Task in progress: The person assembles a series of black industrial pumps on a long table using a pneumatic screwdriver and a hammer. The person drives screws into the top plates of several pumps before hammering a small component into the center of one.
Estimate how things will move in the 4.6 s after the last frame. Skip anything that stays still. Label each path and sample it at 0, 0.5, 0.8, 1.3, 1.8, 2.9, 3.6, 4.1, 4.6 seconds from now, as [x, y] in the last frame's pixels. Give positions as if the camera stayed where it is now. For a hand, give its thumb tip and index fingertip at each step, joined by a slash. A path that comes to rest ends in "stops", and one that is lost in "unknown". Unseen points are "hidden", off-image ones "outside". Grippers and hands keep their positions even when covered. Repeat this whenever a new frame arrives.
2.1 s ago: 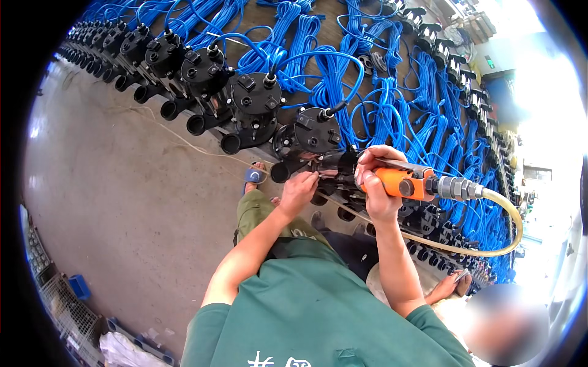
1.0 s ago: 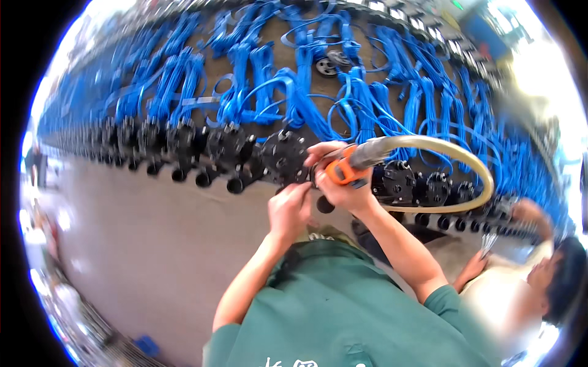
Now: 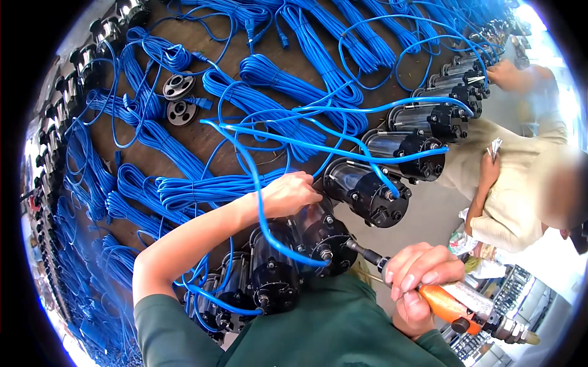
orange pneumatic screwdriver with air hose: [443, 301] [391, 266] [397, 253] [385, 259] [354, 344] [306, 271] [306, 256] [317, 249] [328, 261]
left hand: [303, 205]/[316, 199] [306, 203]/[308, 200] [290, 210]/[292, 205] [285, 223]/[289, 215] [291, 220]/[294, 215] [168, 221]/[162, 224] [296, 220]/[294, 198] [292, 227]/[290, 203] [291, 228]/[292, 205]
right hand: [401, 291]/[425, 277] [353, 246]/[361, 226] [359, 238]/[367, 217] [350, 249]/[357, 216] [325, 320]/[327, 321] [280, 282]/[264, 278] [280, 260]/[260, 257] [293, 254]/[269, 252] [303, 264]/[285, 266]

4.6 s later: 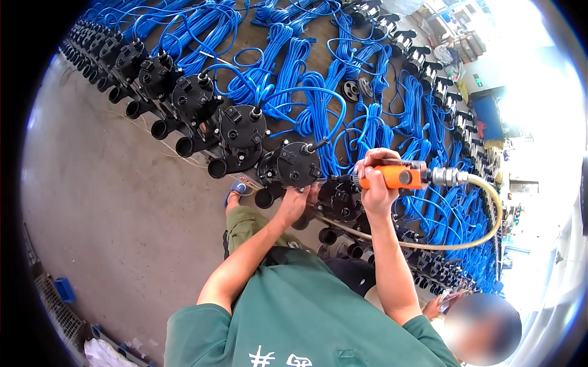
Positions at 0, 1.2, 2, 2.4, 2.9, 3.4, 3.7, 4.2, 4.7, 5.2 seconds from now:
orange pneumatic screwdriver with air hose: [388, 177] [438, 232] [406, 239] [393, 233] [416, 226] [386, 169] [373, 214] [416, 213] [405, 198] [420, 256]
left hand: [309, 181]/[317, 180] [318, 220]/[324, 227] [320, 213]/[325, 213] [325, 222]/[306, 212] [330, 218]/[318, 174] [328, 216]/[319, 175] [328, 214]/[314, 179] [321, 212]/[299, 178] [324, 206]/[307, 191] [325, 222]/[325, 215]
right hand: [368, 168]/[374, 154] [423, 217]/[438, 193] [393, 228]/[404, 214] [373, 224]/[381, 210] [399, 216]/[409, 190] [364, 159]/[371, 141] [344, 205]/[349, 189] [395, 194]/[407, 183] [392, 189]/[405, 173] [405, 245]/[417, 230]

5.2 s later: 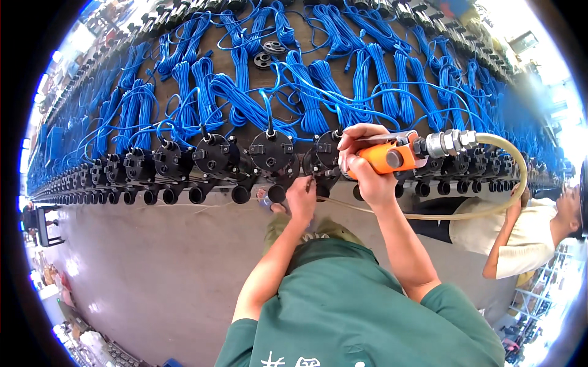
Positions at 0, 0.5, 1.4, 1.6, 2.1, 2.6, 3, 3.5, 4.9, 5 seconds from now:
orange pneumatic screwdriver with air hose: [380, 158] [342, 154] [447, 194] [443, 177] [399, 134] [387, 135] [381, 103] [341, 125] [408, 169] [408, 169]
left hand: [314, 182]/[310, 175] [310, 179]/[310, 173] [328, 151]/[333, 153] [324, 154]/[329, 155] [324, 160]/[334, 160] [307, 157]/[317, 154] [306, 159]/[311, 156] [305, 154]/[309, 153] [340, 175]/[344, 173] [340, 176]/[345, 174]
right hand: [349, 156]/[348, 130] [316, 158]/[315, 144] [419, 178]/[432, 171] [414, 165]/[426, 158] [376, 124]/[384, 120] [364, 125]/[373, 116] [353, 111]/[368, 93] [321, 117]/[320, 103] [392, 164]/[391, 135] [392, 164]/[391, 135]

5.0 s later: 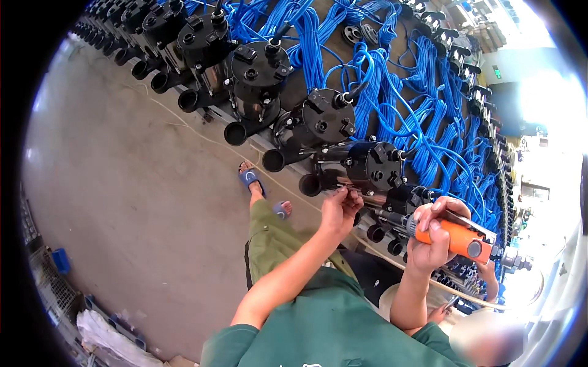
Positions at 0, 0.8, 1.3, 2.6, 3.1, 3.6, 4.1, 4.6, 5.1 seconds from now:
orange pneumatic screwdriver with air hose: [447, 238] [450, 228] [434, 219] [455, 149] [489, 195] [460, 173] [462, 183] [460, 200] [443, 213]
left hand: [341, 188]/[348, 189] [339, 192]/[343, 192] [343, 196]/[326, 181] [350, 194]/[348, 148] [344, 185]/[332, 143] [345, 204]/[343, 188] [344, 200]/[343, 188] stops
right hand: [435, 223]/[453, 198] [438, 218]/[458, 194] [407, 203]/[418, 186] [429, 132]/[438, 106] [467, 164]/[482, 142] [444, 162]/[458, 143] [445, 168]/[456, 155] [441, 186]/[453, 171] [424, 205]/[433, 195]

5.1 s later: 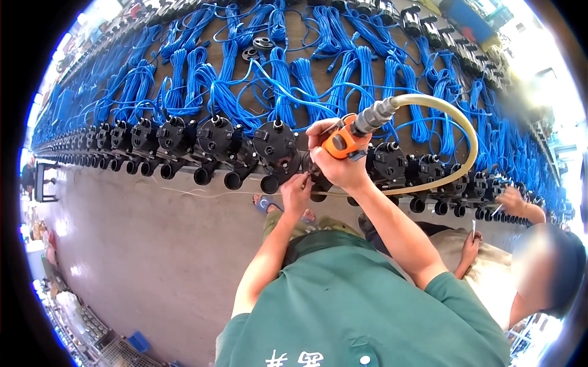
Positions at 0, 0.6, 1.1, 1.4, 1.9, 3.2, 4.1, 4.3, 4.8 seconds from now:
orange pneumatic screwdriver with air hose: [341, 143] [339, 177] [423, 184] [407, 145] [380, 145] [366, 122] [419, 185] [414, 182] [410, 178]
left hand: [308, 179]/[307, 175] [274, 115]/[269, 117] [323, 156]/[327, 158] [322, 161]/[329, 160] [306, 156]/[311, 158] [303, 106]/[296, 103] [338, 178]/[343, 177] stops
right hand: [312, 149]/[310, 136] [316, 176]/[323, 143] [397, 172]/[414, 163] [384, 135]/[400, 127] [362, 130]/[371, 122] [339, 121]/[343, 93] [407, 178]/[411, 144] [400, 175]/[404, 143] [395, 171]/[398, 140]

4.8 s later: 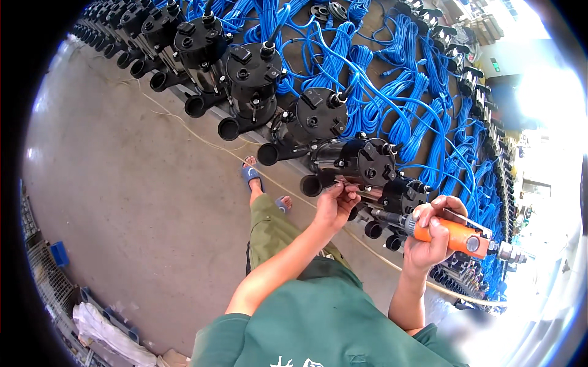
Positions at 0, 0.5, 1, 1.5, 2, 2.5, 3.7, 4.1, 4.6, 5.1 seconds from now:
orange pneumatic screwdriver with air hose: [445, 234] [427, 212] [443, 207] [418, 163] [432, 130] [436, 153] [434, 213] [425, 210] [479, 278] [484, 253]
left hand: [338, 182]/[346, 182] [336, 184]/[335, 185] [346, 186]/[326, 139] [349, 188]/[336, 144] [346, 189]/[339, 140] [325, 187]/[312, 162] [343, 191]/[344, 186] [344, 190]/[345, 187] [417, 140]/[419, 138] [365, 179]/[371, 189]
right hand: [434, 220]/[452, 193] [404, 196]/[416, 181] [416, 190]/[428, 161] [389, 147]/[398, 117] [404, 118]/[415, 94] [422, 142]/[429, 131] [413, 203]/[424, 187] [406, 206]/[416, 186] [470, 262]/[480, 261] [467, 233]/[479, 233]

